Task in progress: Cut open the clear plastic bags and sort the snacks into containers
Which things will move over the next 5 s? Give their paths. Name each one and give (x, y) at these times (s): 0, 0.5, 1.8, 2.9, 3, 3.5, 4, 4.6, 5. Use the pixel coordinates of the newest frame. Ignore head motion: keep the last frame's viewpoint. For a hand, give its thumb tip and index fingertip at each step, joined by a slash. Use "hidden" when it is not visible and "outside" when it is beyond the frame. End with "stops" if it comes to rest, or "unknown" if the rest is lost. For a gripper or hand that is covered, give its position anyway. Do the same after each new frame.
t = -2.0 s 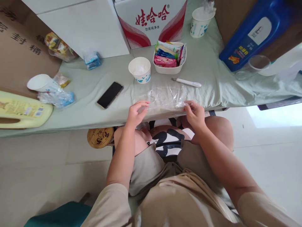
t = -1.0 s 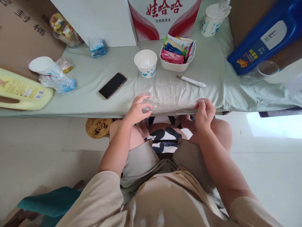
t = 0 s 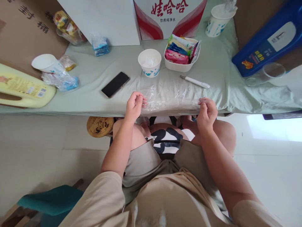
clear plastic wrap sheet: (171, 98) (171, 99) (170, 102) (169, 104) (169, 103) (172, 103) (167, 106) (174, 97) (168, 90)
left hand: (143, 94)/(143, 97) (151, 103)/(147, 92) (144, 96)/(140, 95) (144, 103)/(146, 93) (144, 102)/(146, 93) (146, 101)/(148, 89) (153, 110)/(160, 100) (165, 103)/(167, 99) (162, 97)/(162, 98)
right hand: (204, 104)/(198, 106) (205, 101)/(200, 103) (201, 103)/(204, 103) (196, 105)/(192, 98) (195, 105)/(193, 97) (195, 111)/(201, 99) (172, 115)/(173, 96) (174, 103)/(178, 105) (174, 105)/(176, 105)

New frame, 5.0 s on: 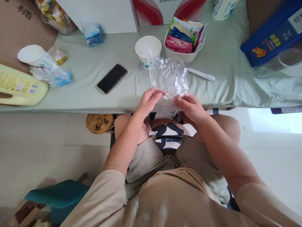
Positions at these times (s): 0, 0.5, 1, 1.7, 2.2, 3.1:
clear plastic wrap sheet: (169, 83) (169, 92) (169, 89) (166, 102) (171, 95) (183, 85)
left hand: (162, 91)/(162, 92) (160, 97)/(154, 81) (159, 98)/(159, 99) (155, 86)/(152, 89) (163, 96)/(162, 94) (162, 93)/(158, 93)
right hand: (176, 100)/(178, 100) (185, 93)/(188, 84) (183, 96)/(181, 96) (175, 99)/(176, 91) (177, 97)/(174, 96) (184, 94)/(188, 97)

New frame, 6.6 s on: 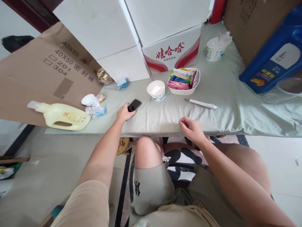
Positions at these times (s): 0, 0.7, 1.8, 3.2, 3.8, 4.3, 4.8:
clear plastic snack wrapping: (98, 110) (98, 110) (98, 110) (114, 102) (167, 106) (169, 106) (172, 109)
light blue snack packet: (100, 112) (100, 112) (100, 112) (116, 106) (167, 109) (171, 109) (172, 111)
left hand: (136, 111)/(130, 103) (161, 112)/(158, 113) (141, 97)/(141, 109) (91, 119)/(100, 127) (169, 114)/(166, 103) (165, 101)/(166, 102) (171, 109)/(174, 108)
right hand: (180, 123)/(180, 126) (180, 124)/(180, 127) (177, 126)/(181, 128) (119, 111)/(114, 99) (169, 117)/(175, 101) (183, 117)/(178, 104) (172, 115)/(175, 114)

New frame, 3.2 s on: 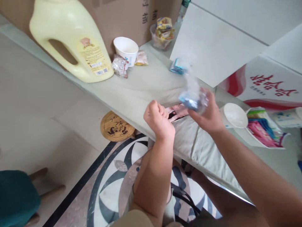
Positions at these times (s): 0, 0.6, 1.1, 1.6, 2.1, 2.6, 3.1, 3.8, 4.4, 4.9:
clear plastic snack wrapping: (193, 93) (260, 154) (261, 155) (262, 162) (256, 159) (263, 162) (250, 158) (247, 138) (267, 144) (264, 162)
light blue snack packet: (191, 100) (250, 155) (254, 159) (252, 161) (247, 155) (250, 158) (241, 154) (236, 134) (248, 139) (248, 154)
white utility knife: (262, 162) (262, 162) (262, 162) (262, 162) (262, 162) (262, 162) (262, 162) (259, 160) (248, 155) (257, 158)
left hand: (152, 94)/(155, 116) (245, 160)/(243, 142) (250, 141)/(239, 138) (250, 156)/(250, 154) (232, 152)/(242, 157) (250, 161)/(244, 163) (233, 161)/(239, 145) (232, 141)/(229, 123) (246, 147)/(241, 127) (236, 159)/(247, 148)
right hand: (178, 105)/(186, 84) (235, 159)/(257, 149) (259, 175)/(263, 157) (239, 159)/(241, 159) (242, 157)/(243, 150) (248, 164)/(241, 161) (239, 158)/(245, 147) (263, 167)/(259, 162) (256, 164)/(244, 163) (265, 163)/(257, 157)

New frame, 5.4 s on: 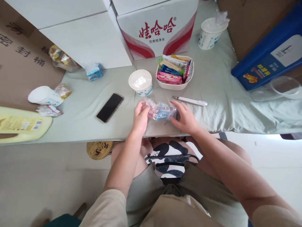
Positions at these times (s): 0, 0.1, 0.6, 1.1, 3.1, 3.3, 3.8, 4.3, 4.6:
clear plastic snack wrapping: (159, 110) (159, 110) (164, 109) (161, 111) (163, 116) (166, 116) (160, 117) (165, 115) (162, 116)
light blue snack packet: (164, 112) (164, 111) (167, 109) (166, 109) (177, 55) (181, 55) stops
left hand: (150, 105)/(148, 103) (147, 106)/(145, 101) (148, 107)/(149, 102) (147, 117)/(147, 119) (148, 104)/(152, 104) (148, 105)/(151, 104) (161, 134)/(162, 118) (143, 122)/(146, 124) (139, 122)/(137, 124)
right hand: (172, 117)/(168, 105) (177, 114)/(171, 109) (183, 109)/(179, 99) (179, 121)/(176, 121) (175, 56)/(178, 52) (180, 53)/(179, 47) (176, 133)/(167, 121) (187, 123)/(182, 124) (182, 127)/(180, 114)

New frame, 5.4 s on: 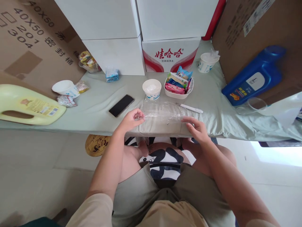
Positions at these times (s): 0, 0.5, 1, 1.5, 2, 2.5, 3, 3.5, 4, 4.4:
clear plastic snack wrapping: (163, 117) (167, 117) (167, 118) (166, 114) (166, 118) (165, 121) (168, 118) (170, 114) (174, 115) (166, 119)
left hand: (145, 120)/(140, 117) (148, 116)/(145, 112) (153, 108)/(149, 109) (147, 108)/(146, 103) (144, 109)/(145, 107) (151, 114)/(151, 106) (159, 114)/(157, 106) (167, 112)/(168, 112) (161, 103)/(161, 112) (162, 106)/(158, 111)
right hand: (185, 123)/(181, 122) (193, 117)/(190, 116) (185, 121)/(186, 113) (188, 116)/(199, 105) (188, 114)/(191, 106) (185, 136)/(175, 122) (170, 123)/(167, 112) (175, 113)/(173, 110) (181, 113)/(179, 118) (179, 119)/(175, 124)

